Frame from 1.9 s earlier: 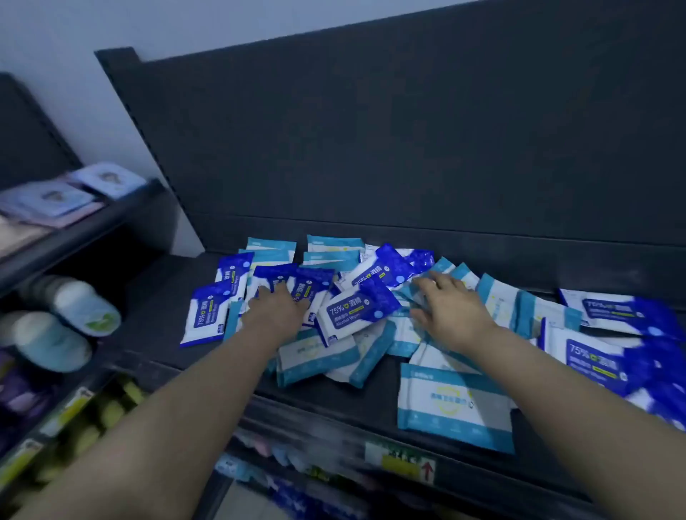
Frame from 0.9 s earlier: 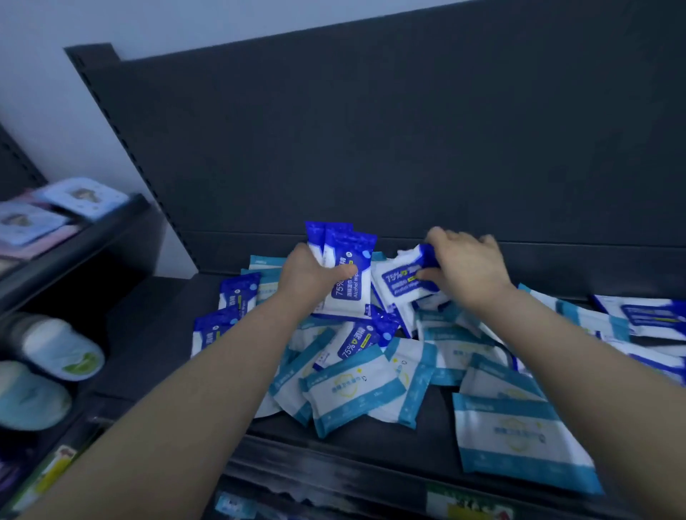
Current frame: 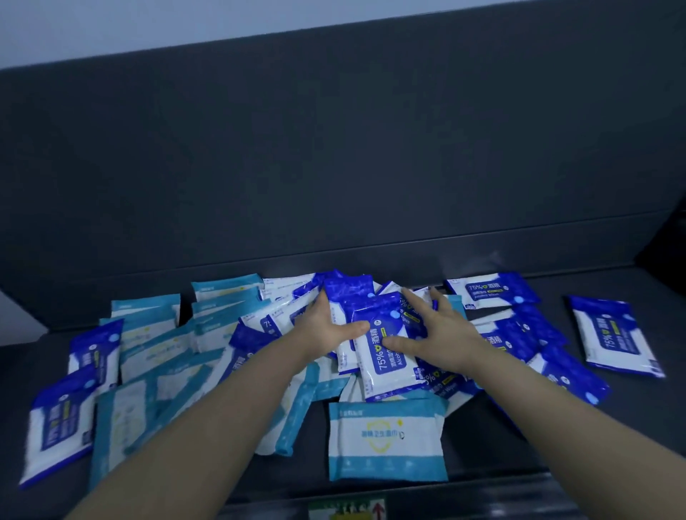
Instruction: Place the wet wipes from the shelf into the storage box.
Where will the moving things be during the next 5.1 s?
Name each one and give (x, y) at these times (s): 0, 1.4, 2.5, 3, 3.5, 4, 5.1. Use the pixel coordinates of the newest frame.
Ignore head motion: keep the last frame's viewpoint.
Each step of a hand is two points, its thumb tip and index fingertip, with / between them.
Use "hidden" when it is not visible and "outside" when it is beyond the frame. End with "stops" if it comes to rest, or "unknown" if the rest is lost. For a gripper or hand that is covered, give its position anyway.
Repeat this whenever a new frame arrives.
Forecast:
bunch of blue and teal wet wipe packs: (375, 338) (385, 302) outside hidden hidden outside outside
left hand: (376, 323)/(347, 296) (376, 292)/(352, 250) outside unknown
right hand: (381, 344)/(401, 287) (375, 308)/(380, 263) outside unknown

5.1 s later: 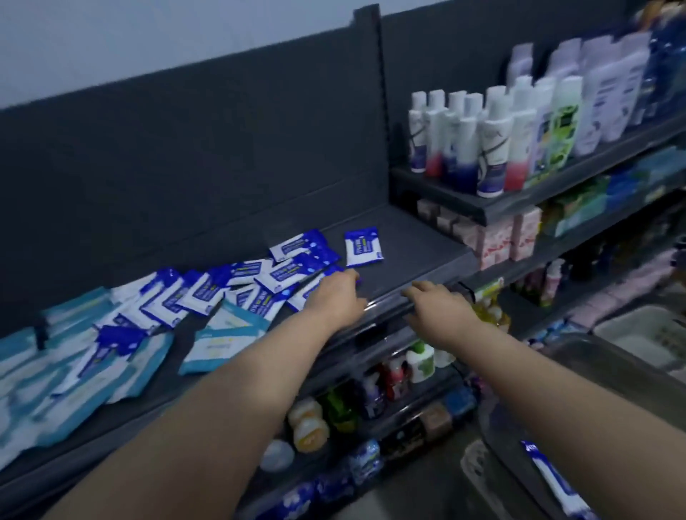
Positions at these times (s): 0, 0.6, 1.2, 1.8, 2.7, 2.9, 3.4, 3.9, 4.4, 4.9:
bunch of blue and teal wet wipe packs: (295, 266) (302, 260) (323, 263) (317, 261) (214, 325) (206, 336) (111, 366) (85, 377) (76, 379) (66, 359)
left hand: (363, 299)/(354, 278) (301, 264)/(283, 251) (324, 249)/(309, 243) (313, 241)/(300, 255) (198, 306)/(194, 313) (191, 318)/(176, 335) (101, 351)/(77, 358) (61, 381)/(39, 389) (59, 386)/(34, 366) (58, 358)/(42, 332)
right hand: (403, 313)/(403, 289) (330, 269)/(340, 249) (346, 258)/(364, 247) (322, 259)/(332, 243) (207, 321)/(208, 290) (198, 334)/(210, 293) (103, 364)/(125, 320) (88, 368)/(117, 326) (80, 373)/(113, 331) (56, 367)/(90, 317)

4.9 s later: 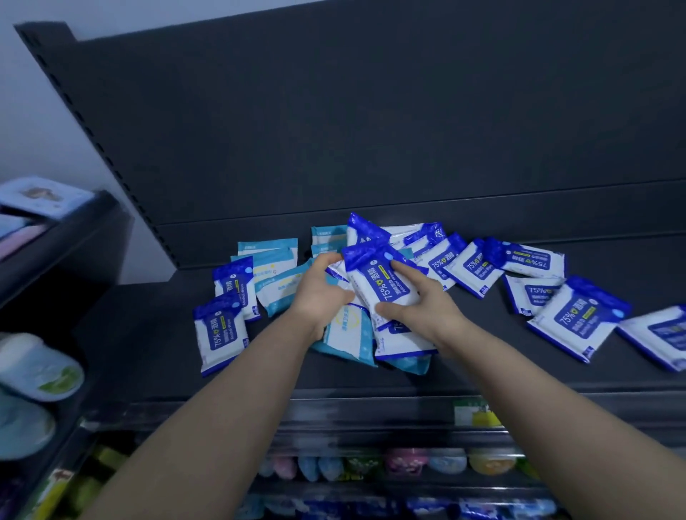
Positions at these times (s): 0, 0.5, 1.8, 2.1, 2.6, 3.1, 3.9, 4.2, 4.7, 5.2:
bunch of blue and teal wet wipe packs: (375, 300) (547, 291) outside outside outside hidden hidden hidden hidden hidden
bunch of blue and teal wet wipe packs: (387, 258) (387, 258) (387, 258) (387, 258) (387, 258) (387, 258) (387, 258) (387, 258) (375, 263) (374, 295)
left hand: (356, 293)/(349, 259) (510, 281)/(510, 236) outside outside outside outside (381, 326)/(359, 287) (364, 291)/(337, 261) (339, 250)/(316, 244) (345, 266)/(330, 273)
right hand: (371, 307)/(389, 259) (535, 306)/(564, 246) unknown

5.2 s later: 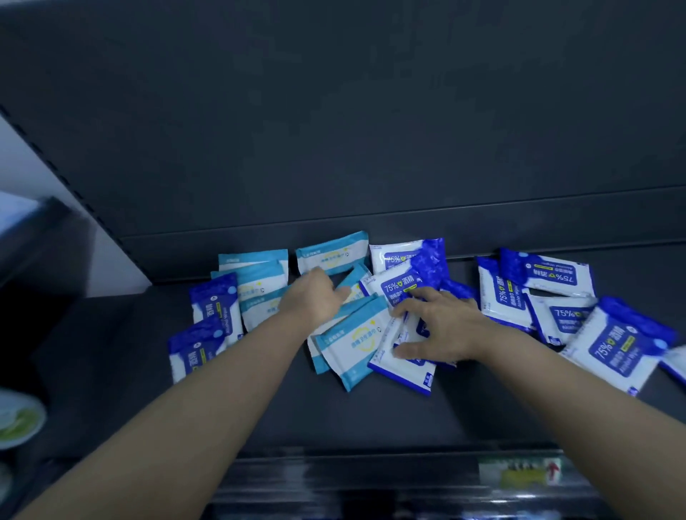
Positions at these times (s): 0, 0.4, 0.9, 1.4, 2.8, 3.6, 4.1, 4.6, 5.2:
bunch of blue and teal wet wipe packs: (381, 322) (380, 326) (383, 341) (409, 334) (477, 321) outside hidden hidden outside
left hand: (345, 284)/(328, 292) (324, 260)/(314, 256) (322, 290)/(328, 295) (406, 318)/(378, 297) (462, 330)/(455, 269) (673, 332)/(675, 231) unknown
right hand: (392, 347)/(392, 312) (375, 306)/(386, 274) (384, 371)/(401, 302) (425, 399)/(436, 294) (468, 365)/(460, 280) (677, 386)/outside unknown

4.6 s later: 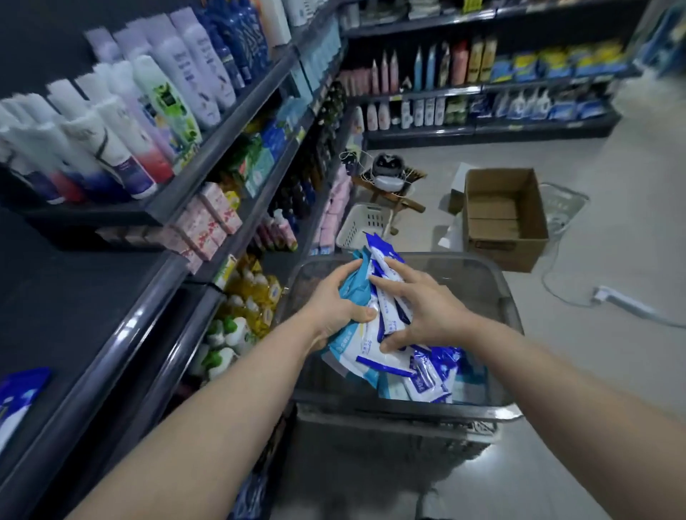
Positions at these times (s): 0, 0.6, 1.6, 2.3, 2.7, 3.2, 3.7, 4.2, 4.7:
bunch of blue and teal wet wipe packs: (375, 316) (400, 335) (406, 349) hidden hidden hidden hidden hidden hidden
left hand: (374, 317)/(364, 262) (385, 353)/(391, 317) (244, 441)/(237, 412) outside unknown
right hand: (379, 347)/(369, 271) (422, 382)/(418, 334) (289, 401)/(282, 386) outside outside unknown

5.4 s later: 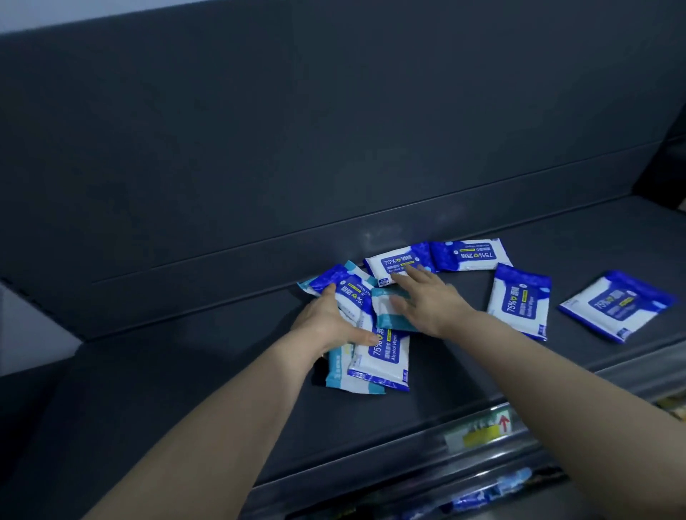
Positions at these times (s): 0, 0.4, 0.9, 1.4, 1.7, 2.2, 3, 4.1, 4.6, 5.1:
bunch of blue and teal wet wipe packs: (370, 325) (389, 318) (404, 319) (428, 317) (429, 319) (442, 317) (448, 310) outside outside outside
left hand: (380, 339)/(332, 281) (401, 329)/(350, 293) (418, 331)/(355, 285) (441, 330)/(410, 292) (438, 313)/(364, 269) (443, 309)/(392, 274) (444, 309)/(420, 263) outside outside outside
right hand: (391, 295)/(393, 271) (428, 273)/(428, 252) (441, 293)/(434, 262) (438, 318)/(431, 278) (486, 295)/(492, 262) (478, 300)/(488, 264) (454, 312)/(444, 268) outside outside outside

